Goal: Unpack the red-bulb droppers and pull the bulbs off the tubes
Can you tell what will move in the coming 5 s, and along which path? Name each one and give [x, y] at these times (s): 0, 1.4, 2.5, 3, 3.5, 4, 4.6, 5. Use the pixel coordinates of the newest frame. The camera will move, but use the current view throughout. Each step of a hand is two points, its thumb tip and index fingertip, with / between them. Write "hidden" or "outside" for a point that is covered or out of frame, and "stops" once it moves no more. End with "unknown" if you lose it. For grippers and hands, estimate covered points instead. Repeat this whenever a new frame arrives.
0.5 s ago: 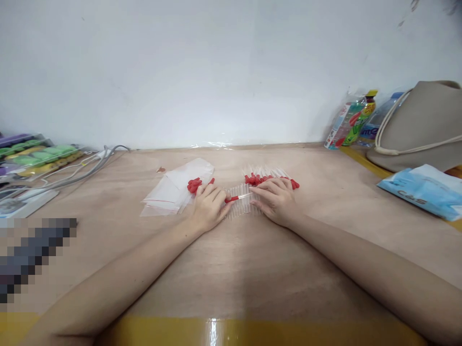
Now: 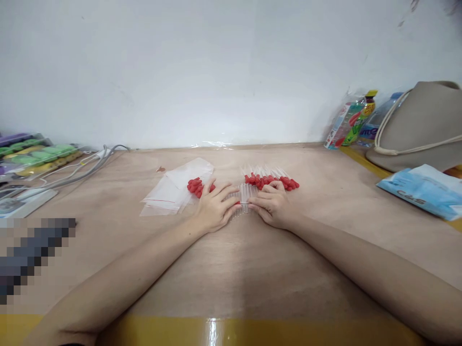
red dropper bulb: [238, 206] [201, 169] hidden hidden hidden hidden hidden hidden
clear dropper tube: [245, 205] [253, 189] hidden hidden hidden hidden hidden hidden
red dropper bulb: hidden hidden [242, 177] [233, 171] [234, 203] [239, 206] [214, 196] [197, 167]
clear dropper tube: hidden hidden [247, 169] [232, 153] [242, 203] [244, 206] [259, 193] [257, 191]
left hand: [238, 205]/[239, 202] [210, 176]/[206, 174] [244, 172]/[241, 178] [235, 162]/[235, 169] [238, 206]/[235, 205] [241, 209]/[244, 201] [217, 200]/[221, 198] [198, 172]/[200, 167]
right hand: [250, 205]/[248, 204] [260, 194]/[256, 194] [245, 210]/[244, 196] [253, 200]/[251, 187] [247, 211]/[239, 195] [250, 208]/[241, 204] [266, 200]/[258, 196] [264, 193]/[260, 192]

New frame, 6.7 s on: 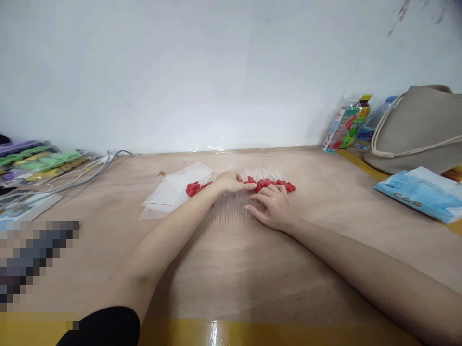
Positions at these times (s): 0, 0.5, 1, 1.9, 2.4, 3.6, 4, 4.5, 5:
red-bulb dropper: [250, 179] [244, 180] [238, 203] [242, 212] [242, 219] hidden hidden hidden hidden
red dropper bulb: hidden hidden [236, 183] [236, 183] [236, 183] [236, 184] [234, 174] [224, 201] [232, 209]
clear dropper tube: hidden hidden [241, 174] [241, 174] [241, 174] [241, 175] [239, 167] [240, 199] [241, 209]
left hand: [258, 187]/[243, 189] [245, 183]/[238, 187] [230, 206]/[230, 203] [241, 214]/[244, 210] [239, 219]/[240, 218] [240, 182]/[232, 183] [236, 176]/[229, 179] [223, 203]/[221, 202] [236, 213]/[237, 203]
right hand: [247, 207]/[249, 200] [249, 204]/[251, 195] [249, 207]/[245, 197] [250, 215]/[243, 213] [254, 220]/[246, 216] [246, 216]/[249, 200] [242, 224]/[245, 194] [246, 212]/[256, 180] [247, 211]/[244, 208]

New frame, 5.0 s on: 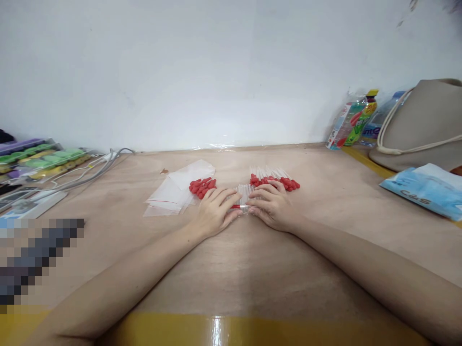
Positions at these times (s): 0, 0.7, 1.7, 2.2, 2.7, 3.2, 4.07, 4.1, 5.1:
red dropper bulb: [235, 207] [242, 210] [205, 170] hidden hidden hidden hidden hidden hidden
clear dropper tube: [245, 207] [247, 210] [247, 190] [233, 191] hidden hidden hidden hidden hidden
red-bulb dropper: hidden hidden hidden hidden hidden hidden [278, 176] [277, 177] [242, 211]
left hand: [240, 210]/[240, 200] [242, 212]/[244, 209] [215, 172]/[210, 172] [234, 226]/[227, 197] [232, 219]/[228, 190] [226, 222]/[222, 190] [224, 203]/[225, 191] [224, 202]/[226, 190] [237, 210]/[238, 209]
right hand: [250, 208]/[247, 205] [253, 214]/[245, 210] [257, 197]/[251, 192] [240, 196]/[239, 198] [236, 202]/[241, 195] [260, 185]/[265, 178] [273, 177]/[271, 174] [273, 178]/[270, 176] [248, 211]/[246, 208]

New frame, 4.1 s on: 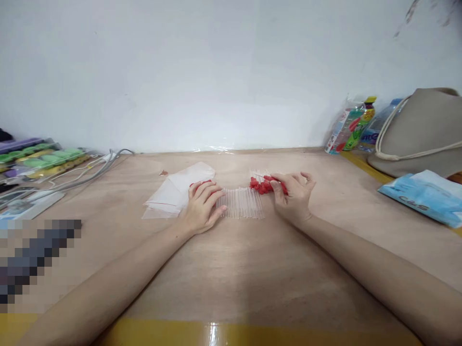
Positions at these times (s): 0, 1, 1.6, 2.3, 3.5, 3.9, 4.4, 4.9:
red-bulb dropper: [277, 181] [242, 215] [232, 207] [222, 195] hidden hidden hidden hidden
red-bulb dropper: hidden hidden hidden hidden [321, 177] [313, 164] [244, 211] [240, 217]
left hand: [224, 206]/[226, 193] [236, 214]/[238, 212] [226, 211]/[229, 209] [218, 203]/[223, 203] [226, 210]/[227, 203] [225, 208]/[228, 197] [238, 215]/[240, 210] [238, 218]/[239, 217]
right hand: [273, 182]/[270, 179] [248, 215]/[246, 211] [266, 207]/[262, 204] [282, 198]/[277, 198] [322, 180]/[323, 175] [313, 172]/[312, 165] [251, 214]/[241, 206] [248, 219]/[245, 215]

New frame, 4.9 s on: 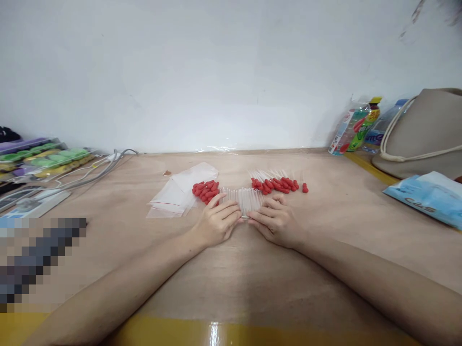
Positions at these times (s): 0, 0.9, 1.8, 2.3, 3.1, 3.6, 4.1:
red-bulb dropper: [244, 217] [246, 218] [230, 195] hidden hidden hidden hidden
red-bulb dropper: [305, 185] [305, 185] [304, 185] [304, 185] [294, 168] [244, 203] [245, 214]
left hand: [242, 218]/[242, 217] [235, 217]/[239, 215] [227, 202]/[231, 203] [237, 211]/[238, 201] [234, 207]/[236, 194] [238, 208]/[236, 188] [240, 215]/[243, 213]
right hand: [251, 220]/[249, 216] [268, 215]/[260, 211] [281, 194]/[281, 194] [301, 179]/[306, 181] [294, 174]/[292, 170] [258, 207]/[253, 204] [254, 215]/[251, 213]

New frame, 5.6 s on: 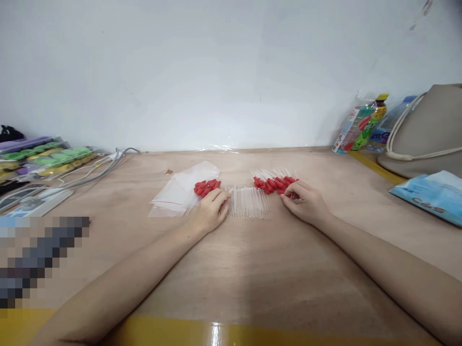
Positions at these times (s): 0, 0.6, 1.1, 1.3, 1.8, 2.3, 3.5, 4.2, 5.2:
red-bulb dropper: hidden [292, 185] [284, 174] [271, 182] [251, 208] [246, 215] [231, 185] hidden hidden
left hand: [227, 201]/[232, 201] [234, 208]/[236, 203] [233, 206]/[235, 203] [231, 203]/[237, 191] [241, 210]/[244, 205] [241, 215]/[245, 213] [222, 197]/[230, 184] [235, 211]/[234, 201] [235, 215]/[240, 203]
right hand: [285, 195]/[288, 199] [278, 189]/[282, 183] [289, 177]/[287, 177] [279, 188]/[274, 185] [253, 212]/[251, 202] [253, 217]/[251, 214] [288, 185]/[288, 179] [288, 186]/[284, 185] [299, 179]/[303, 186]

